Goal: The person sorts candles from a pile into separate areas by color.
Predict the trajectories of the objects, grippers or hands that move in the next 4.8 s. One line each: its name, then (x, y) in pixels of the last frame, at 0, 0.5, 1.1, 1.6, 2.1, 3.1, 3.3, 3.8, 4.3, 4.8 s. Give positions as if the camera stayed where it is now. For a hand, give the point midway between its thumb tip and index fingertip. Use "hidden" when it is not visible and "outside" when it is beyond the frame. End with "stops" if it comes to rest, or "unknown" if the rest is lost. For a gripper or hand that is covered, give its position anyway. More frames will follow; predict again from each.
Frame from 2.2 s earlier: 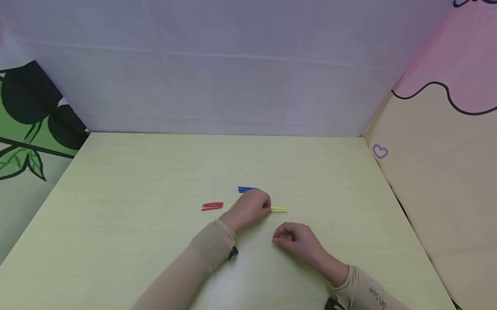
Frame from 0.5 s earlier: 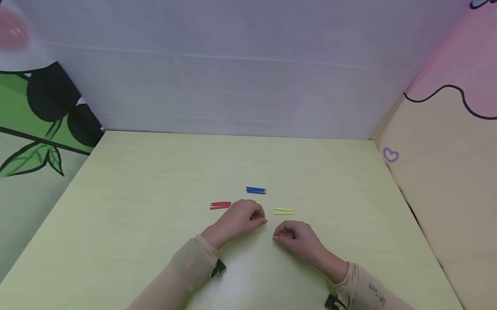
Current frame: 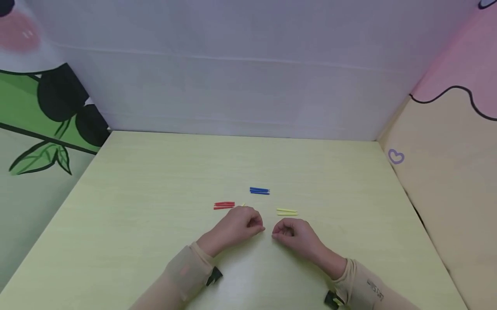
left hand: (256, 228) (251, 233) (246, 235) (245, 235) (244, 236) (241, 238) stops
right hand: (267, 235) (261, 230) (258, 230) (257, 230) (254, 229) (247, 226) (246, 225) (244, 223) (240, 220) (239, 214)

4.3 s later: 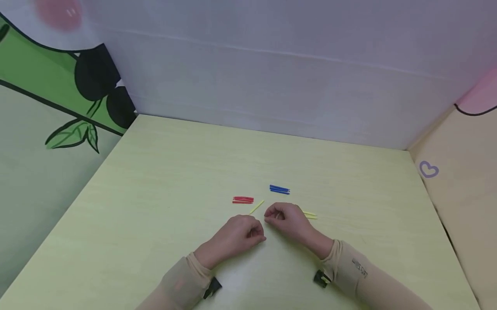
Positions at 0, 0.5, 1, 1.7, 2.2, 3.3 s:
right hand: (258, 217) (258, 211) (257, 206) (256, 201) (257, 204) (264, 204)

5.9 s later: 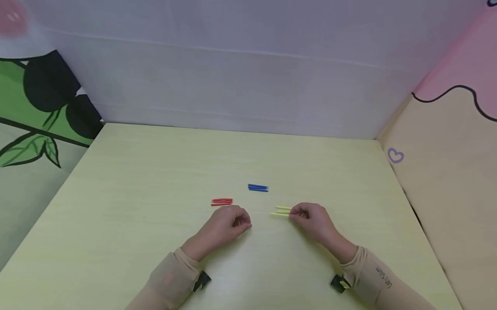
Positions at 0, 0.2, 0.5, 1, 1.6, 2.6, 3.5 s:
right hand: (284, 215) (286, 216) (290, 215) (292, 213) (290, 209) stops

